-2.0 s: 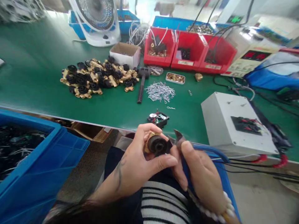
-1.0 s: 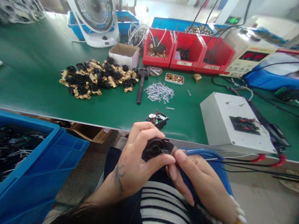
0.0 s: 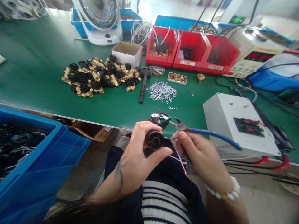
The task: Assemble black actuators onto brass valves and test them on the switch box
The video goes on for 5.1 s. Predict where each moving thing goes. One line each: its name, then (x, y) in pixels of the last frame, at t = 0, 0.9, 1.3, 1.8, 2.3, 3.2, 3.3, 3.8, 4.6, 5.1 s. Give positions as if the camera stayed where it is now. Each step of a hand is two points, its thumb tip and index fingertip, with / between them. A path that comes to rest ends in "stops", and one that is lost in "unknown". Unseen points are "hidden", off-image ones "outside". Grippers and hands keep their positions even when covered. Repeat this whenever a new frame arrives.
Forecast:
brass valve with black collar: (154, 140) (171, 146) (182, 128) (173, 142) (178, 150) (192, 158) (194, 161) (198, 164) (163, 128) (164, 131)
black actuator with circuit board: (160, 119) (160, 119) (161, 118) (162, 115) (174, 128) (184, 127) (187, 129) (189, 135) (155, 119) (157, 121)
blue-handled cutting pliers: (196, 134) (194, 124) stops
left hand: (170, 150)/(161, 131) (150, 123)/(158, 134) (167, 127)/(161, 111) (159, 113)/(157, 106) (175, 134)/(182, 104) (188, 162)/(172, 118) (190, 167)/(176, 120) (195, 169)/(181, 128) (166, 133)/(152, 115) (165, 135)/(152, 115)
right hand: (176, 130)/(172, 144) (166, 153)/(166, 134) (177, 131)/(179, 124) (179, 143)/(171, 132) (181, 151)/(178, 136) unknown

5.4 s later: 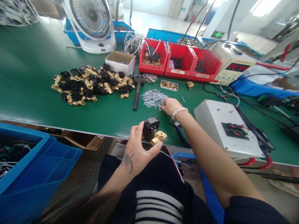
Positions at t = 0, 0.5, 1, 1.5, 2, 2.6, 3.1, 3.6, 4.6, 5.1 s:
brass valve with black collar: (159, 137) (159, 140) (173, 156) (178, 161) (171, 152) (165, 138) (165, 140) stops
black actuator with circuit board: (151, 128) (152, 129) (164, 135) (168, 139) (164, 135) (161, 126) (161, 128) (163, 127) stops
blue-handled cutting pliers: (180, 131) (180, 131) (180, 131) (180, 131) (182, 130) (183, 129) (192, 129) (197, 128) (208, 125) (298, 119)
silver retaining clip: (162, 108) (166, 107) (185, 139) (176, 148) (171, 140) (164, 129) (164, 131) (166, 131) stops
left hand: (159, 141)/(146, 122) (160, 144)/(147, 123) (174, 158)/(158, 125) (177, 162)/(162, 128) (171, 154)/(161, 125) (166, 142)/(157, 119) (166, 144)/(159, 120) (167, 145)/(161, 120) (166, 146)/(162, 121) (166, 146)/(164, 122)
right hand: (163, 107)/(163, 108) (165, 108)/(163, 102) (187, 133)/(182, 131) (184, 140)/(177, 146) (178, 134)/(175, 123) (186, 129)/(180, 132) (192, 131)/(189, 124) unknown

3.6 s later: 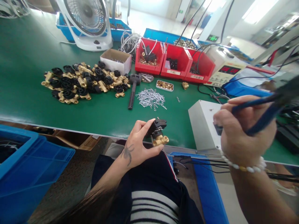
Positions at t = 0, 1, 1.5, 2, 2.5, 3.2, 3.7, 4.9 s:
blue-handled cutting pliers: (189, 127) (199, 124) (277, 118) (177, 136) (219, 123) (217, 121) (226, 121) (180, 134)

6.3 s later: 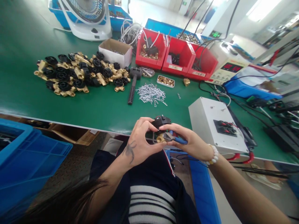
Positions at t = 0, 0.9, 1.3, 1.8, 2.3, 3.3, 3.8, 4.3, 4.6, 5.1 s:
blue-handled cutting pliers: (177, 138) (196, 126) (223, 125) (184, 130) (190, 128) (179, 133) (215, 125) (206, 128) (237, 122) (180, 132)
left hand: (165, 141)/(157, 132) (164, 141)/(160, 118) (164, 141)/(160, 118) (165, 141)/(160, 119) (164, 140)/(159, 120) (165, 141)/(157, 130) (164, 141)/(157, 132) stops
right hand: (167, 141)/(159, 129) (196, 125)/(191, 123) (199, 124)/(196, 121) (196, 129)/(191, 126) (186, 132)/(181, 125) (189, 130)/(182, 128) (201, 123)/(198, 119) (197, 126)/(192, 122) (206, 121)/(205, 117) (192, 132)/(183, 130)

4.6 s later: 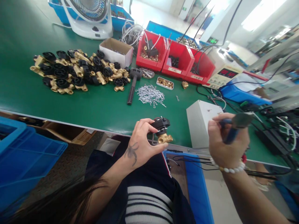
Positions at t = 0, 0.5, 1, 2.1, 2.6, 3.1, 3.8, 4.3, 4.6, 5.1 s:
blue-handled cutting pliers: (233, 126) (178, 134) (228, 129) (198, 130) (182, 135) (207, 129) (212, 131) (178, 134) (178, 133) (181, 127)
right hand: (204, 123)/(203, 119) (190, 134)/(181, 131) (204, 124)/(203, 120) (195, 127)/(190, 125) (193, 133)/(185, 130) (198, 127)/(193, 122) (199, 128)/(194, 124) (190, 134)/(182, 130) (193, 130)/(185, 127) (179, 131)/(177, 126)

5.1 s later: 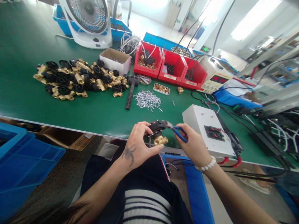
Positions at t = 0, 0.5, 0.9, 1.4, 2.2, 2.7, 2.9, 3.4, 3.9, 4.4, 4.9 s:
brass valve with black collar: (160, 140) (170, 154) (181, 161) (179, 160) (174, 163) (177, 171) (177, 174) (181, 180) (180, 174) (179, 168) (178, 163)
black actuator with circuit board: (156, 128) (168, 134) (179, 138) (177, 138) (169, 140) (174, 144) (175, 149) (179, 154) (180, 155) (179, 157) (170, 139)
silver retaining clip: (157, 133) (169, 144) (180, 149) (178, 148) (169, 152) (172, 159) hidden hidden hidden hidden (171, 151)
left hand: (159, 144)/(152, 134) (172, 156)/(169, 143) (172, 148)/(176, 151) (170, 146)/(173, 149) (165, 132)/(169, 132) (169, 140)/(167, 132) (185, 160)/(169, 136) (190, 168)/(174, 140) (193, 171)/(175, 140) (192, 178)/(175, 140) (164, 138)/(171, 137)
right hand: (175, 134)/(173, 129) (175, 143)/(171, 122) (186, 147)/(183, 130) (181, 145)/(182, 132) (202, 113)/(200, 109) (201, 109)/(199, 110) (201, 109)/(200, 110) (205, 107)/(204, 113) stops

